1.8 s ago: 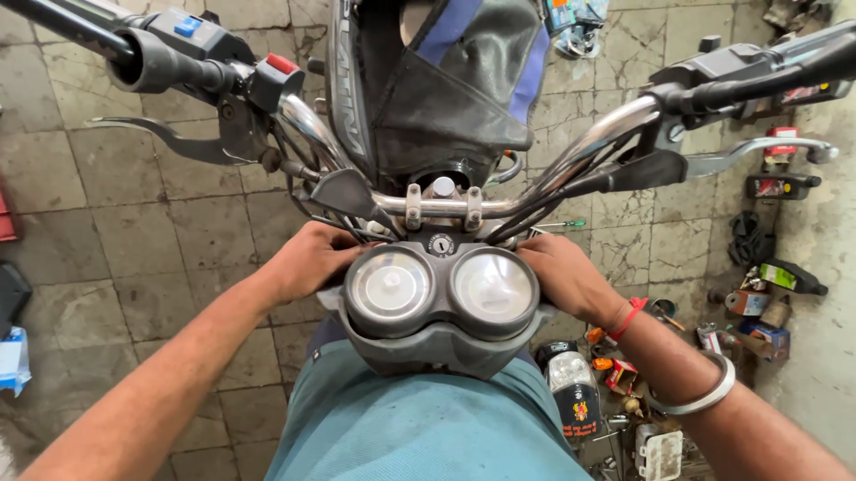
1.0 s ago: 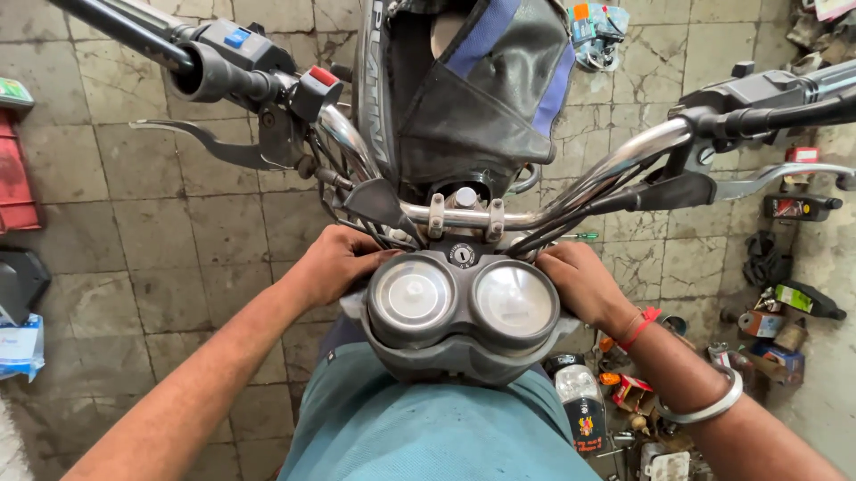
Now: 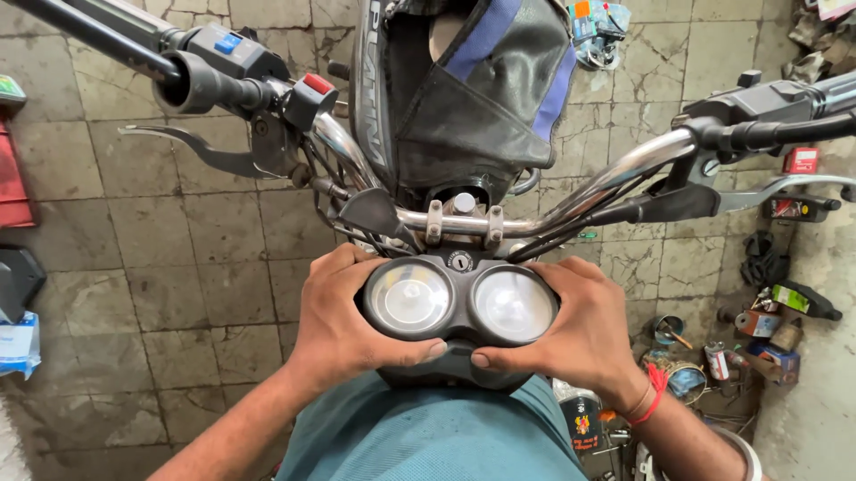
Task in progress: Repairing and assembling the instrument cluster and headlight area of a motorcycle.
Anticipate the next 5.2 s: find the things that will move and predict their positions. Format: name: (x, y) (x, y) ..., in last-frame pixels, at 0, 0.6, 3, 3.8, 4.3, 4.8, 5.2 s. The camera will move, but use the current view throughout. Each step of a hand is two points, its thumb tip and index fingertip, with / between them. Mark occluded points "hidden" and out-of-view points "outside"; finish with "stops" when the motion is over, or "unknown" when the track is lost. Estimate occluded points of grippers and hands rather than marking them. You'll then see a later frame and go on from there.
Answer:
green-handled screwdriver: (582, 237) (582, 237) (621, 335) (593, 400) outside outside outside
twin-dial instrument cluster with grey housing: (459, 313) (460, 308) hidden (443, 343) stops
right hand: (480, 354)/(520, 265) (483, 357)/(525, 266) (622, 337)/(618, 340) (598, 440)/(609, 437) outside outside outside

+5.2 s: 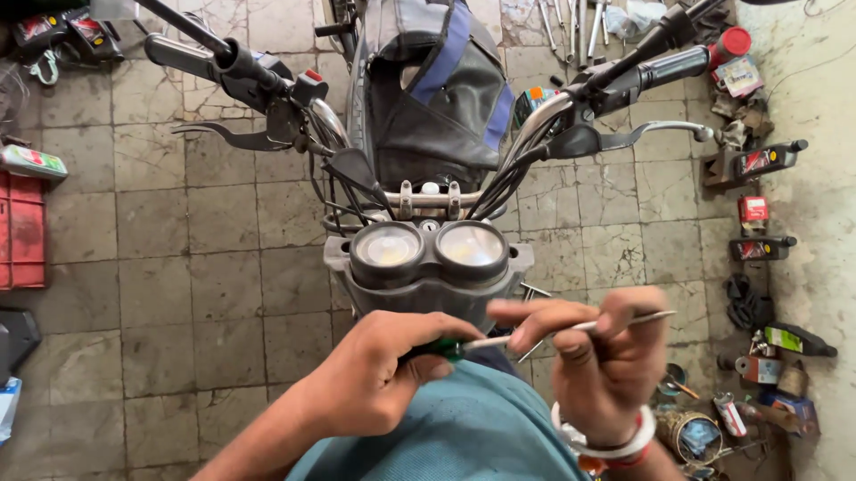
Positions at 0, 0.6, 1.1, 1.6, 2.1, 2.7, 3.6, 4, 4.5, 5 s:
green-handled screwdriver: (522, 337) (483, 297) (570, 337) (570, 301) (579, 281) (557, 264) (557, 248) (539, 274) (506, 272) (437, 267)
twin-dial instrument cluster with grey housing: (428, 267) (428, 267) (428, 267) (427, 331) (439, 320) (439, 307) (446, 298) (458, 306) (448, 294) (366, 243)
left hand: (437, 358)/(469, 326) (465, 347)/(491, 356) (475, 326)/(459, 282) (471, 294)/(453, 258) (485, 295)/(462, 256) (490, 297)/(464, 252) (416, 276)/(385, 247) (364, 245)/(378, 236) (345, 263)/(352, 250) (395, 318)/(361, 242)
right hand: (581, 326)/(607, 318) (501, 329)/(508, 276) (594, 371)/(580, 339) (601, 324)/(583, 289) (619, 298)/(591, 267) (601, 263)/(570, 249) (567, 257)/(571, 253) (538, 293)/(534, 282) (654, 311)/(655, 319) (456, 285)/(444, 266)

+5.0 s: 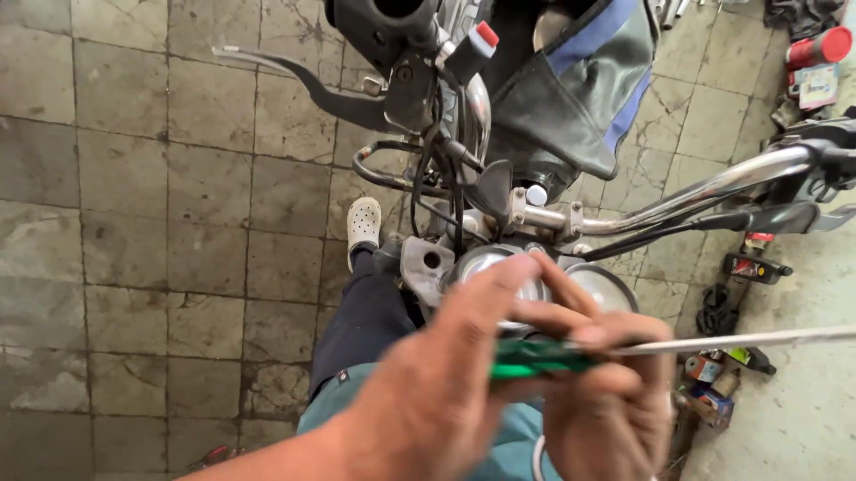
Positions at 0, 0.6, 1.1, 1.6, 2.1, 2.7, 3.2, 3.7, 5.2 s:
green-handled screwdriver: (629, 350) (329, 289) (333, 252) (339, 227) (380, 208) (379, 201) (397, 215) hidden hidden
twin-dial instrument cluster with grey housing: (522, 283) (512, 311) (513, 310) (516, 307) (518, 305) (519, 305) (518, 314) (518, 309) (520, 302)
left hand: (548, 411)/(525, 287) (295, 305)/(297, 289) (304, 258)/(297, 255) (317, 227)/(301, 227) (360, 198)/(330, 210) (358, 193)/(335, 200) (385, 164)/(399, 144) (407, 144)/(401, 136) (377, 176)/(354, 181)
right hand: (644, 379)/(605, 331) (472, 360)/(522, 263) (475, 357)/(530, 261) (469, 354)/(526, 258) (469, 352)/(529, 254) (472, 352)/(529, 256) (475, 364)/(524, 259) (472, 358)/(526, 253) (478, 354)/(523, 251)

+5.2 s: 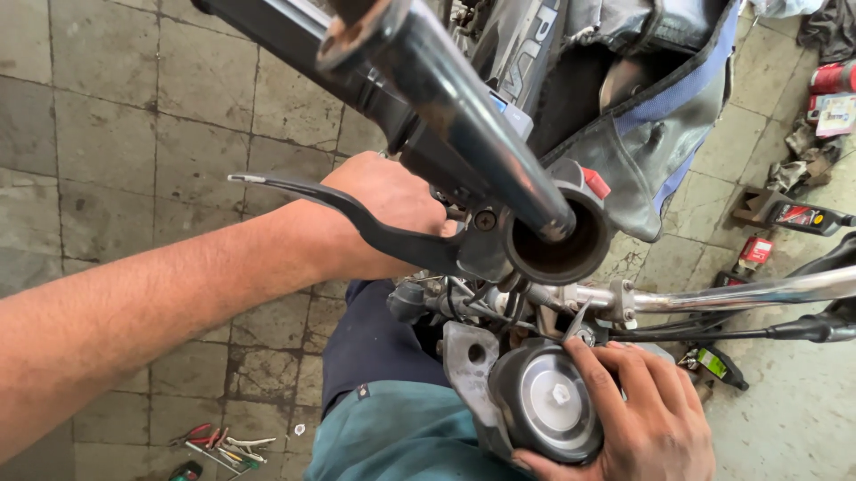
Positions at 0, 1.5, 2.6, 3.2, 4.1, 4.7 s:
green-handled screwdriver: hidden hidden hidden hidden (468, 169) (481, 141)
twin-dial instrument cluster with grey housing: (575, 401) (576, 411) (577, 412) (568, 422) (551, 418) (603, 334)
chrome motorcycle handlebar: (597, 299) (597, 299) (597, 299) (600, 314) (591, 350) (609, 277)
left hand: (434, 243)/(406, 241) (472, 218)/(494, 198) (478, 211)/(478, 201) (373, 192)/(371, 182) (413, 175)/(398, 207) (430, 133)/(400, 160)
right hand: (520, 440)/(576, 338) (533, 441)/(593, 339) (537, 441)/(598, 346) (554, 443)/(599, 355) outside/(615, 420) (599, 388)/(649, 361)

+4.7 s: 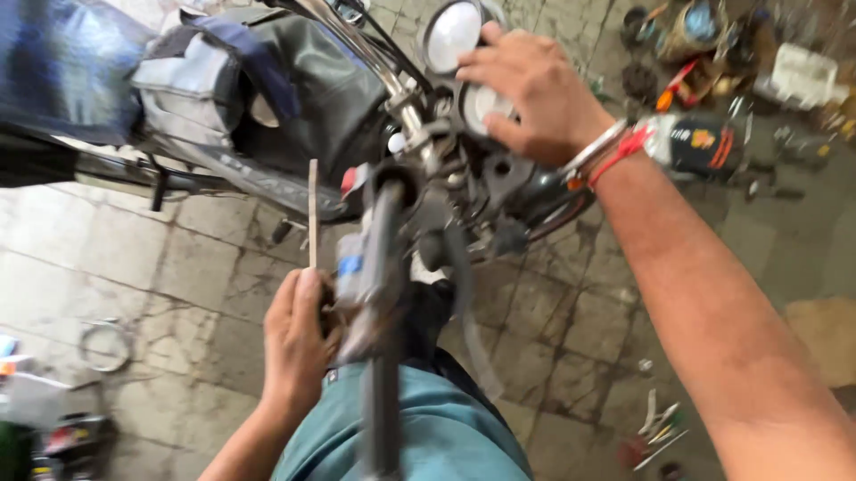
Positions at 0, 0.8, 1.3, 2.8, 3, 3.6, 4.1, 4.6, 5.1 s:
green-handled screwdriver: (314, 240) (409, 249) (416, 236) (399, 226) (398, 226) (398, 231) (410, 243) (420, 241) (427, 235)
twin-dial instrument cluster with grey housing: (481, 83) (497, 120) stops
chrome motorcycle handlebar: (412, 118) (416, 146) (416, 146) (401, 144) (401, 146) (399, 148) (416, 158) (418, 160) (425, 162)
left hand: (312, 280)/(334, 294) (395, 263)/(402, 279) (414, 242)/(415, 258) (272, 66)/(260, 14) (273, 69)/(261, 17) (271, 63)/(267, 8) (270, 66)/(285, 15) (264, 43)/(286, 19) (268, 46)/(293, 18)
right hand: (490, 134)/(467, 94) (383, 293)/(374, 285) (402, 261)/(390, 259) (396, 232)/(394, 232) (397, 229)/(393, 230) (396, 232)/(395, 235) (405, 243)/(402, 247) (407, 244)/(415, 255) (413, 236)/(415, 252)

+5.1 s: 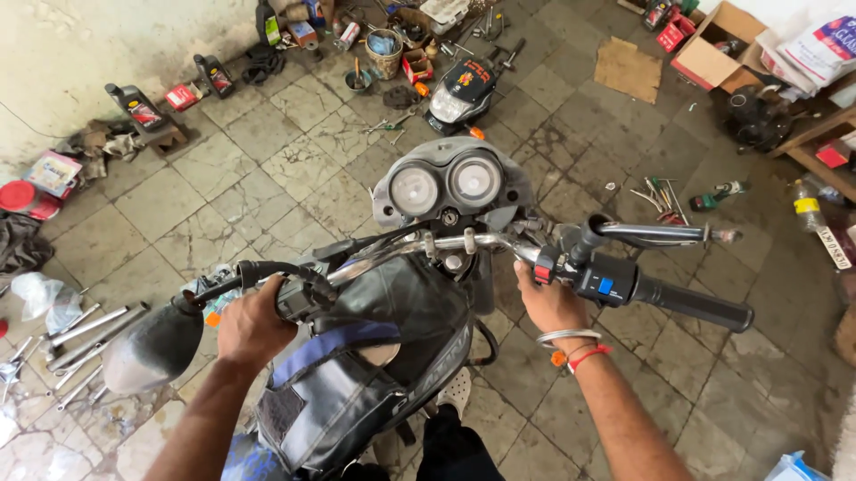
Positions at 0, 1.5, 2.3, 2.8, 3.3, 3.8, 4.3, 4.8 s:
right hand: (518, 267)/(522, 282) (516, 270)/(534, 267) (522, 256)/(531, 272) (541, 272)/(548, 280) (553, 269)/(559, 271) (555, 269)/(568, 268) (553, 271)/(565, 274) (528, 275)/(534, 280)

